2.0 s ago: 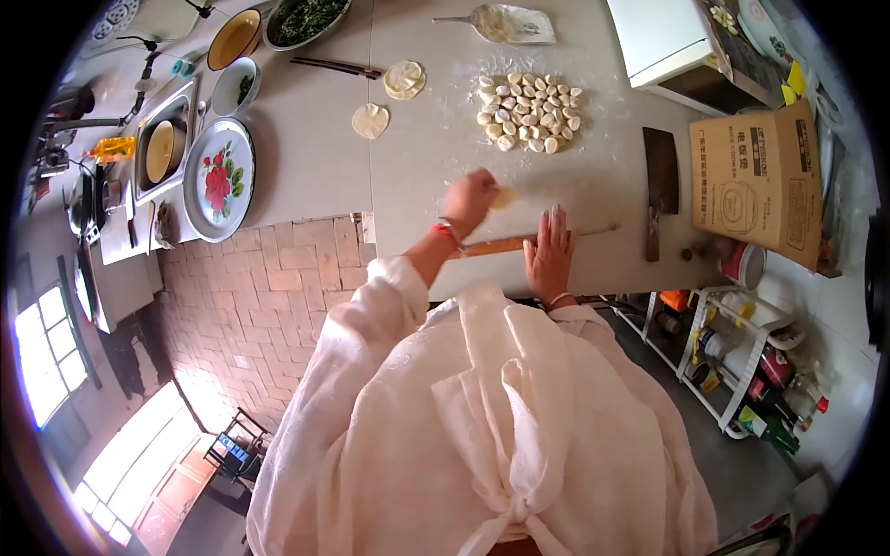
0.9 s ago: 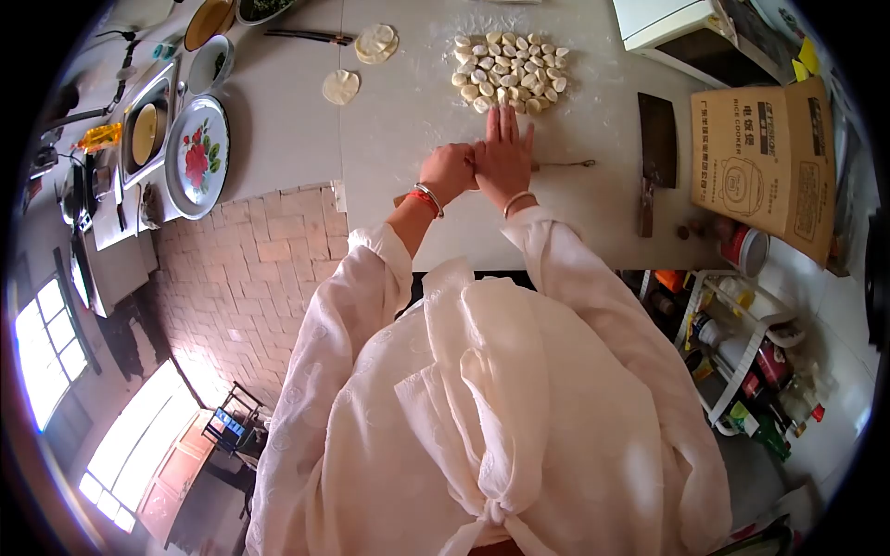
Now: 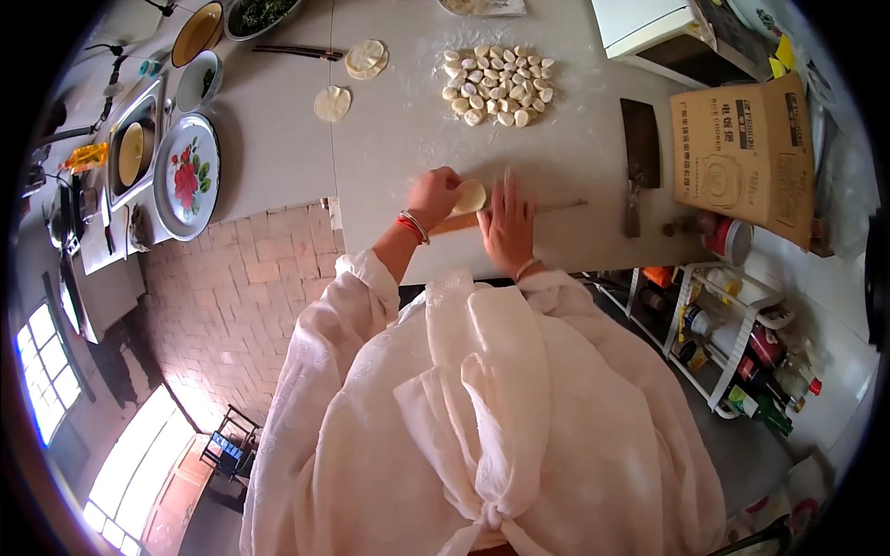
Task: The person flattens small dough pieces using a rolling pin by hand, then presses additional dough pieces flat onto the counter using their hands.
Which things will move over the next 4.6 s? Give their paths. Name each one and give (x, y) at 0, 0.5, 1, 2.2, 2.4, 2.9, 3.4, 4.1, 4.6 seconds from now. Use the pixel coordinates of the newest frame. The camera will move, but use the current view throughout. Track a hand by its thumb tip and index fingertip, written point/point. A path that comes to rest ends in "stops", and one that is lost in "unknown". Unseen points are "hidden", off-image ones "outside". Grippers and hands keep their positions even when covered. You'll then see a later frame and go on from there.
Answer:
wooden rolling pin: (503, 215) (501, 220) (500, 220) (506, 223) (493, 199) (504, 213) (506, 224) (503, 212) (502, 223)
round dough wrapper: (470, 196) (464, 190) (462, 185) (471, 182) (474, 182) (477, 191) (484, 180) (481, 189) (469, 190)
left hand: (461, 186)/(456, 183) (459, 179)/(453, 174) (458, 170)/(451, 169) (462, 174)/(458, 168) (479, 182)/(474, 178) (467, 188)/(467, 178) (462, 174)/(462, 173) (481, 193)/(471, 191) (454, 185)/(453, 179)
right hand: (481, 214)/(498, 182) (482, 228)/(498, 194) (477, 224)/(496, 191) (486, 222)/(506, 190) (484, 175)/(505, 147) (487, 205)/(504, 175) (493, 223)/(503, 195) (484, 203)/(498, 173) (487, 224)/(505, 193)

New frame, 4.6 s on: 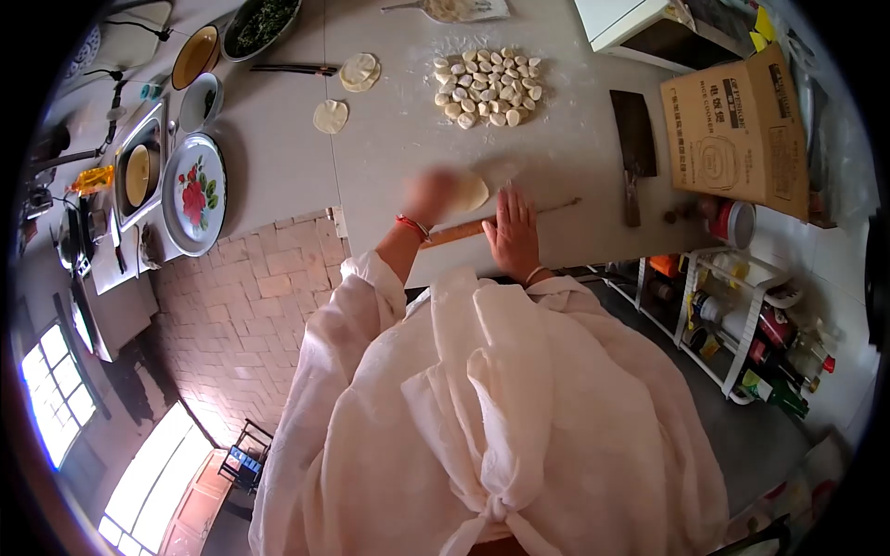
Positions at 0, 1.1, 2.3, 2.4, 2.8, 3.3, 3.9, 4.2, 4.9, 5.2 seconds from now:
wooden rolling pin: (501, 221) (496, 221) (485, 218) (485, 215) (489, 216) (506, 216) (507, 222) (518, 215) (534, 216) (535, 215)
round dough wrapper: (469, 192) (465, 181) (330, 120) stops
small dough disc: hidden hidden hidden hidden hidden hidden (454, 199) (467, 189) (499, 165) (497, 174)
left hand: (453, 187)/(452, 182) (453, 176)/(451, 172) (316, 117)/(303, 111) (344, 109)/(334, 101) (458, 147)/(469, 134) (488, 172)/(480, 130) (457, 152)/(448, 151) (445, 208)/(448, 189) (490, 188)/(500, 167) (494, 185)/(494, 161)
right hand: (486, 222)/(502, 191) (480, 222)/(496, 189) (480, 210)/(488, 179) (480, 209)/(489, 177) (481, 209)/(489, 177) (487, 215)/(494, 184) (483, 238)/(482, 210) (503, 223)/(503, 206) (513, 230)/(516, 205) (514, 227)/(517, 201)

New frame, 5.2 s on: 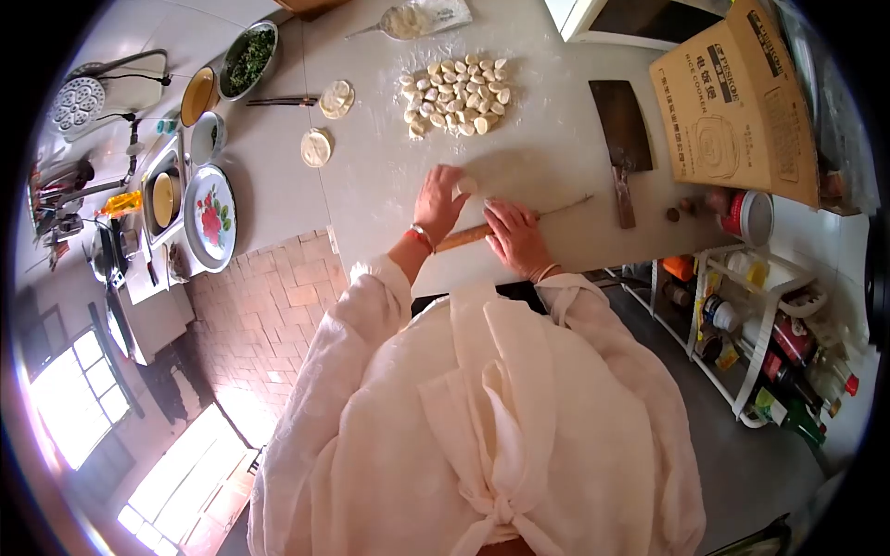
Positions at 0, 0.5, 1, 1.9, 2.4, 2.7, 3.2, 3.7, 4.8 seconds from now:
wooden rolling pin: (509, 224) (505, 204) (498, 210) (506, 209) (486, 179) (487, 192) (497, 199) (498, 203) (499, 208)
small dough disc: (467, 185) (472, 195) (469, 194) (468, 167) (470, 174) (471, 179) (470, 185) (468, 185) (460, 182)
left hand: (466, 197)/(462, 172) (467, 188)/(466, 183) (461, 183)/(461, 178) (459, 167)/(458, 161) (470, 167)/(465, 164) (464, 178)/(459, 175) (461, 177)/(457, 176) stops
right hand: (489, 238)/(488, 211) (487, 186)/(498, 152) (482, 196)/(491, 164) (486, 193)/(494, 163) (471, 131)/(483, 101) (485, 159)/(499, 132) (485, 176)/(495, 146) (486, 190)/(497, 160) (483, 203)/(494, 170)

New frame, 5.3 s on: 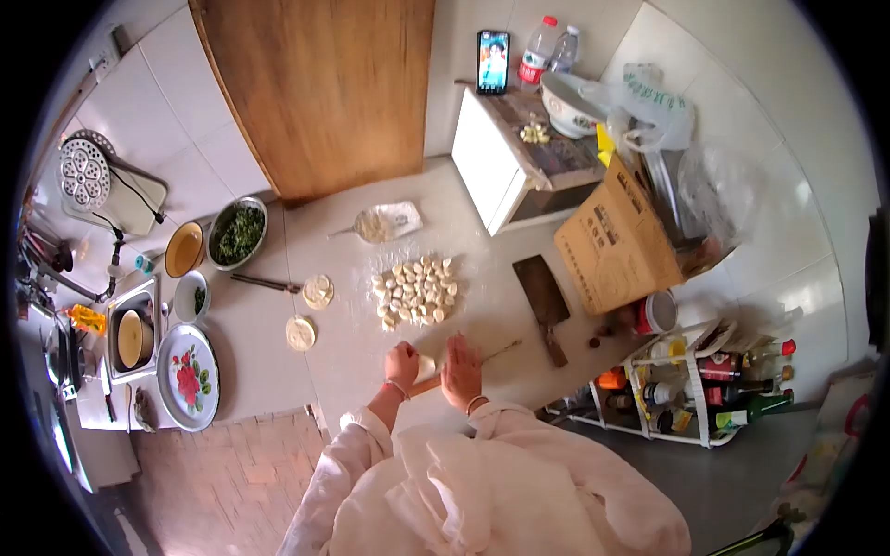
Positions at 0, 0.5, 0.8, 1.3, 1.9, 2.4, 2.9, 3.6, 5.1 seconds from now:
wooden rolling pin: (462, 371) (453, 366) (444, 365) (445, 367) (441, 368) (446, 371) (450, 379) (438, 373) (443, 382)
right hand: (445, 361)/(453, 334) (439, 354)/(445, 328) (433, 341)/(441, 316) (433, 352)/(440, 326) (427, 346)/(436, 320) (428, 361)/(436, 335) (433, 380)/(438, 355) (421, 360)/(429, 335) (418, 385)/(424, 356)

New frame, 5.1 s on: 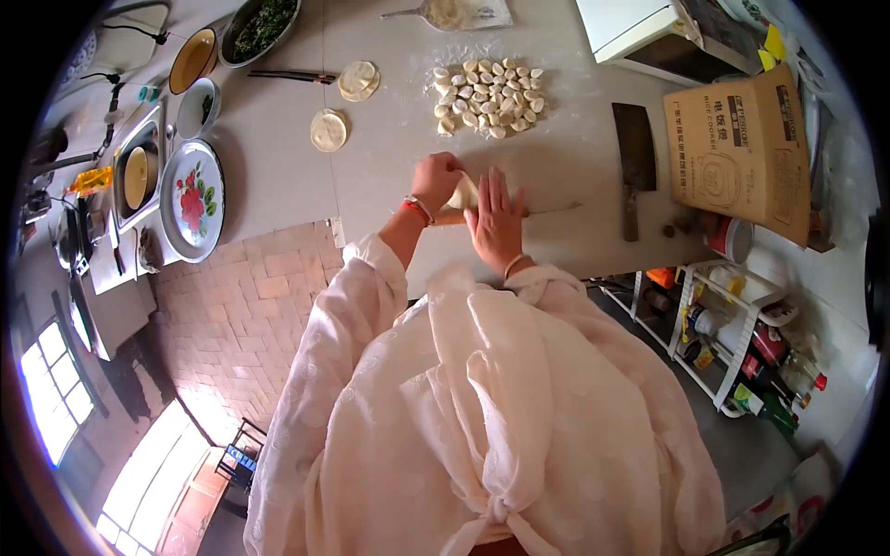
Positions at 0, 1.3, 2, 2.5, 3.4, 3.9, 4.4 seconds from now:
small dough disc: (463, 192) (457, 190) (360, 79) stops
small dough piece: hidden hidden hidden (445, 88) (489, 133) (471, 144) hidden
left hand: (462, 174)/(459, 169) (452, 180)/(449, 176) (351, 95)/(339, 79) (434, 83)/(450, 72) (485, 142)/(496, 120) (468, 154)/(473, 140) (489, 147)/(503, 132)
right hand: (469, 212)/(485, 179) (479, 238)/(491, 203) (480, 228)/(486, 197) (482, 229)/(488, 201) (520, 207)/(525, 184) (518, 138)/(523, 130) (516, 145)/(521, 128)

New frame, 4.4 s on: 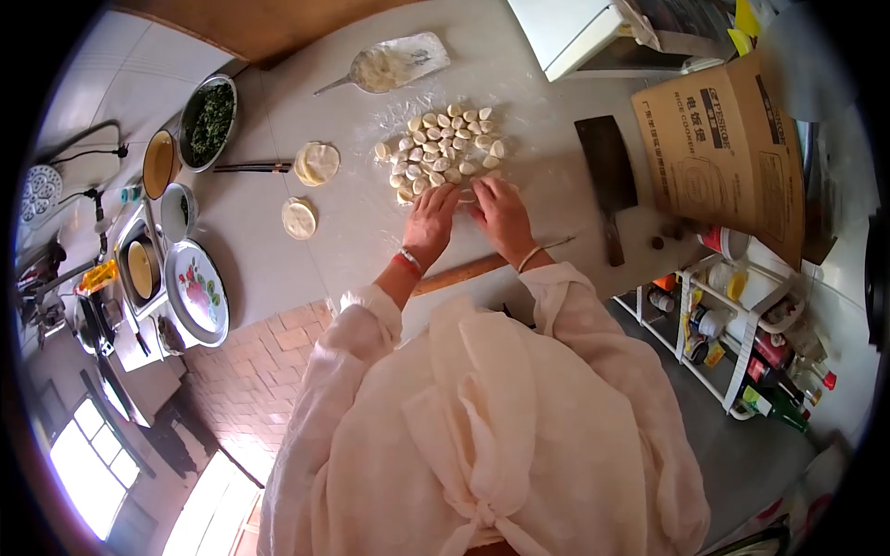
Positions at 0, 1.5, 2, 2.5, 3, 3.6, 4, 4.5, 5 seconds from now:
small dough piece: hidden hidden hidden (444, 202) (447, 224) (413, 240) (409, 249) hidden hidden
small dough piece: hidden hidden hidden (466, 195) (466, 195) (448, 220) (450, 234) stops
small dough piece: hidden (500, 174) (533, 164) stops
left hand: (449, 211)/(459, 194) (492, 167)/(492, 161) (502, 160)/(503, 162) (453, 201)/(455, 186) (440, 245)/(448, 222) (420, 245)/(416, 228) (396, 225)/(381, 203) (417, 203)/(403, 173) (338, 217)/(362, 215)
right hand: (473, 205)/(474, 188) (491, 175)/(497, 163) (528, 160)/(532, 153) (554, 192)/(553, 176) (508, 222)/(504, 208) (455, 228)/(448, 222) (457, 210)/(457, 184) (425, 205)/(425, 173) (465, 202)/(464, 195)

